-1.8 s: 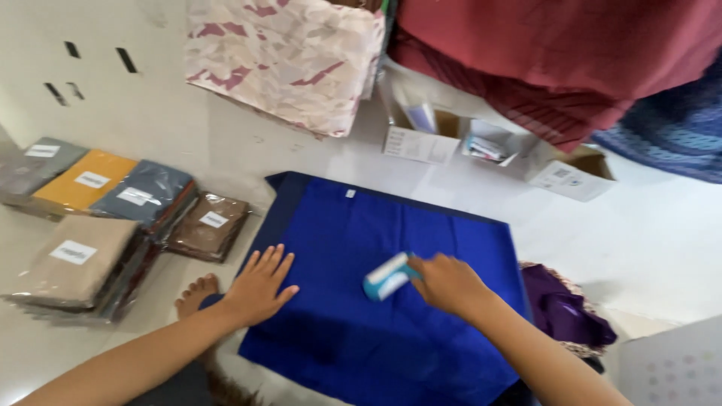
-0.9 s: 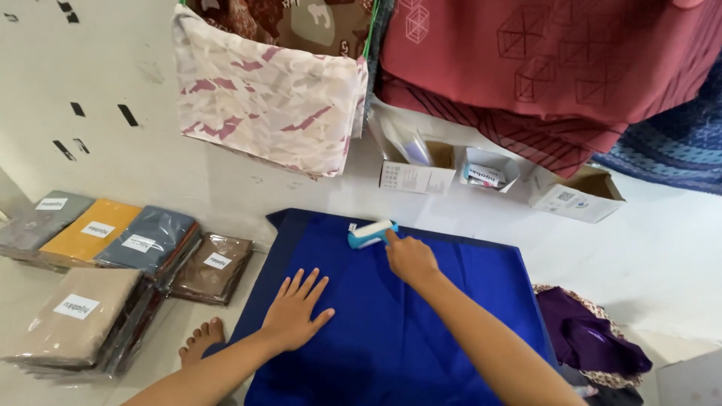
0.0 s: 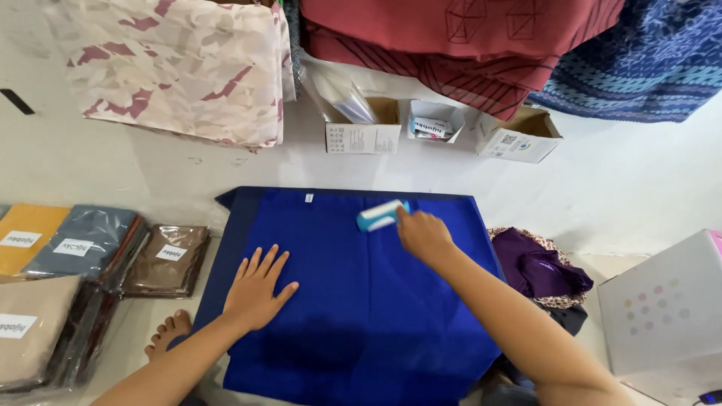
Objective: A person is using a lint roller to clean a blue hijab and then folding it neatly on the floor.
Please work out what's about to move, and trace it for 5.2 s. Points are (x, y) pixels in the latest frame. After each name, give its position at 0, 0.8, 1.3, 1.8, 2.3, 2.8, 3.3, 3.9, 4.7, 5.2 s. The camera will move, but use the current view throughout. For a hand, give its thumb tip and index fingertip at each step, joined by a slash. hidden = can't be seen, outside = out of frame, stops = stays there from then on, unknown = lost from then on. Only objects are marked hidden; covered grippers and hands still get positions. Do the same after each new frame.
blue and white lint roller: (382, 215) (474, 323) (415, 199) (488, 311) (468, 227) (468, 234) (553, 215) (579, 138) (553, 142) (553, 142)
left hand: (296, 284)/(285, 257) (296, 288)/(286, 259) (292, 290)/(280, 259) (298, 291)/(285, 258) (292, 288)/(280, 256) (290, 286)/(279, 255) (249, 285)/(240, 259) (232, 316)/(231, 322) (240, 364)/(218, 352) (239, 356)/(221, 359)
right hand: (405, 227)/(403, 213) (502, 315)/(497, 306) (434, 207)/(437, 195) (521, 305)/(511, 294) (494, 229)/(494, 228) (497, 236)/(492, 231) (605, 249)/(600, 221) (602, 155)/(608, 144) (516, 378)/(504, 353) (496, 367)/(505, 366)

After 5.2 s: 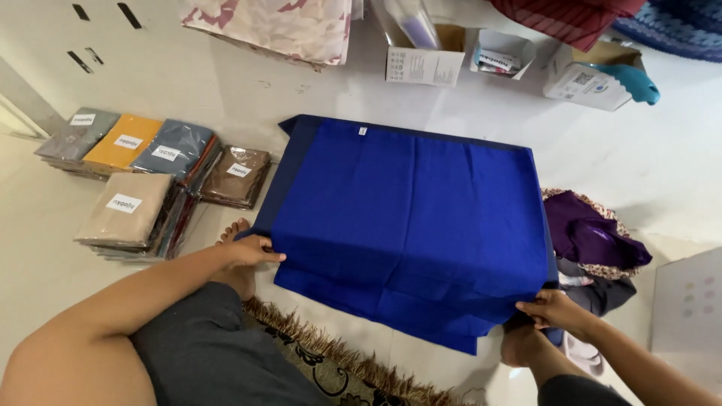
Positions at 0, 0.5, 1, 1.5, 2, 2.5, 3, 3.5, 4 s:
blue and white lint roller: (624, 78) (624, 78) (624, 78) (624, 78) (624, 78) (624, 78) (624, 78) (624, 78) (613, 58)
royal blue hijab: (404, 231) (405, 230) (406, 242) (402, 214) (411, 217) (407, 219) (407, 199) (402, 199) (399, 208)
left hand: (287, 258)/(273, 259) (272, 279)/(259, 274) (256, 179)/(259, 184) (301, 88)/(295, 92) (323, 122)/(317, 126) (321, 130)/(315, 131) (382, 154)/(380, 138) (311, 129)/(303, 113) (282, 211)/(272, 209)
right hand: (519, 308)/(529, 309) (526, 323)/(532, 323) (612, 240)/(597, 243) (563, 140)/(560, 145) (539, 155)/(539, 161) (529, 163)/(534, 166) (444, 166)/(448, 147) (635, 135)/(616, 136) (636, 83)/(657, 59)

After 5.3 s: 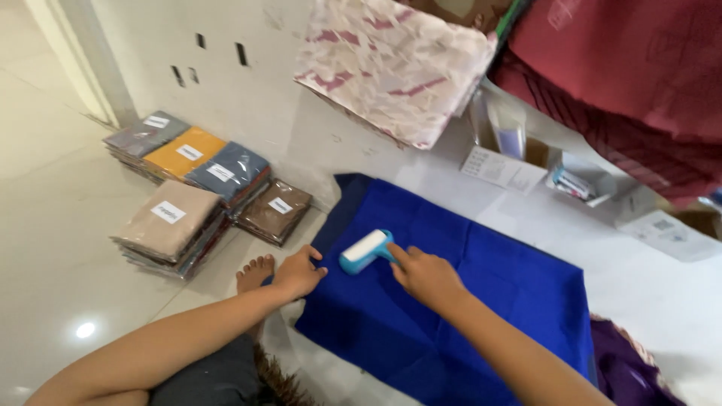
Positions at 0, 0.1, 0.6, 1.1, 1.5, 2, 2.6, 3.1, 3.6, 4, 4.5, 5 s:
blue and white lint roller: (367, 251) (396, 276) (413, 257) (390, 216) (477, 349) (446, 224) (495, 334) (491, 265) (496, 274) (548, 378) (534, 253) (586, 403)
left hand: (324, 271)/(317, 261) (325, 272)/(320, 261) (319, 277)/(321, 262) (347, 258)/(348, 238) (376, 269)/(378, 240) stops
right hand: (398, 265)/(392, 247) (427, 289)/(420, 272) (435, 271)/(437, 252) (408, 238)/(413, 219) (505, 358)/(499, 336) (460, 245)/(462, 231) (523, 342)/(521, 329) (507, 280)/(514, 267) (520, 286)/(520, 274) (580, 378)/(577, 373) (546, 268)/(556, 258) outside/(613, 394)

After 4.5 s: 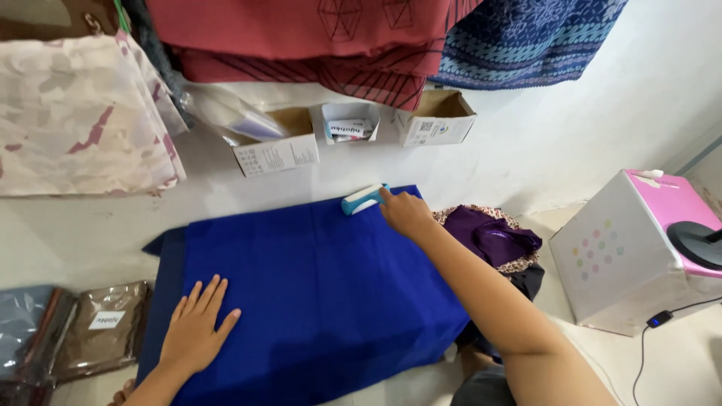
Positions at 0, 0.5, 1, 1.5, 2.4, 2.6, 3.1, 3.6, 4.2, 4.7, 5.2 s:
blue and white lint roller: (367, 200) (454, 308) (409, 218) (402, 191) (464, 127) stops
royal blue hijab: (314, 295) (314, 295) (314, 295) (314, 295) (314, 295) (314, 295) (318, 291) (325, 298) (324, 312) (316, 295) (317, 287)
left hand: (236, 313)/(221, 283) (236, 316)/(221, 284) (232, 317)/(217, 286) (222, 320)/(201, 288) (201, 388)/(207, 370) outside outside/(159, 398) outside outside (136, 254)/(139, 261) (186, 241)/(181, 245)
right hand: (384, 207)/(387, 192) (480, 298)/(471, 285) (431, 213)/(434, 213) (425, 199)/(424, 185) (494, 184)/(488, 179) (485, 313)/(483, 322) (469, 334)/(472, 338) (470, 337)/(487, 341) (499, 321)/(487, 326) (457, 206)/(456, 208) (431, 205)/(435, 206)

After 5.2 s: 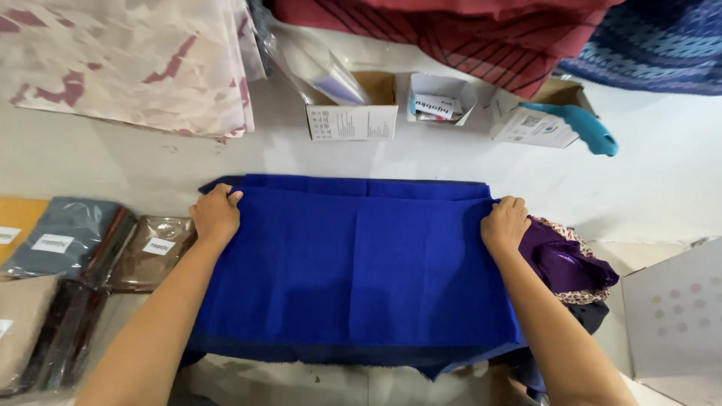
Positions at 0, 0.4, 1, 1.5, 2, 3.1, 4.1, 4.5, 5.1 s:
blue and white lint roller: (575, 123) (575, 123) (575, 123) (575, 123) (575, 123) (502, 152) (244, 268) (370, 338) (275, 207)
left hand: (239, 192)/(233, 196) (261, 195)/(251, 181) (298, 254)/(293, 227) (221, 287)/(191, 277) (207, 322)/(192, 323) (197, 329)/(190, 340) (204, 316)/(201, 322) (204, 324)/(193, 335) (257, 291)/(247, 257)
right hand: (496, 205)/(501, 207) (468, 197)/(480, 189) (427, 256)/(438, 226) (505, 297)/(517, 303) (515, 322)/(530, 333) (558, 210)/(552, 174) (282, 274)/(271, 255) (400, 338)/(393, 308) (307, 225)/(303, 203)

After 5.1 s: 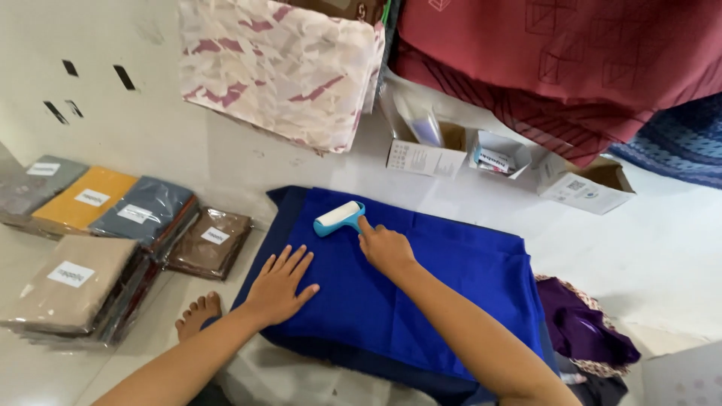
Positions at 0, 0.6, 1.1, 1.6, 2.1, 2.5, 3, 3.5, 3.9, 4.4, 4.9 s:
blue and white lint roller: (340, 219) (451, 346) (398, 240) (445, 290) (468, 300) (450, 244) (527, 372) (501, 250) (529, 304) (536, 341) (572, 364)
left hand: (317, 286)/(309, 256) (309, 288)/(298, 253) (310, 286)/(298, 253) (309, 288)/(298, 253) (306, 289)/(295, 253) (308, 288)/(297, 253) (309, 291)/(299, 255) (309, 290)/(296, 255) (308, 289)/(296, 255) stops
right hand: (364, 238)/(363, 219) (481, 350)/(475, 327) (420, 259)/(420, 241) (477, 301)/(473, 285) (496, 312)/(498, 291) (473, 257)/(477, 239) (564, 373)/(556, 354) (521, 263)/(526, 251) (561, 315)/(557, 297) (583, 369)/(572, 338) (623, 380)/(606, 345)

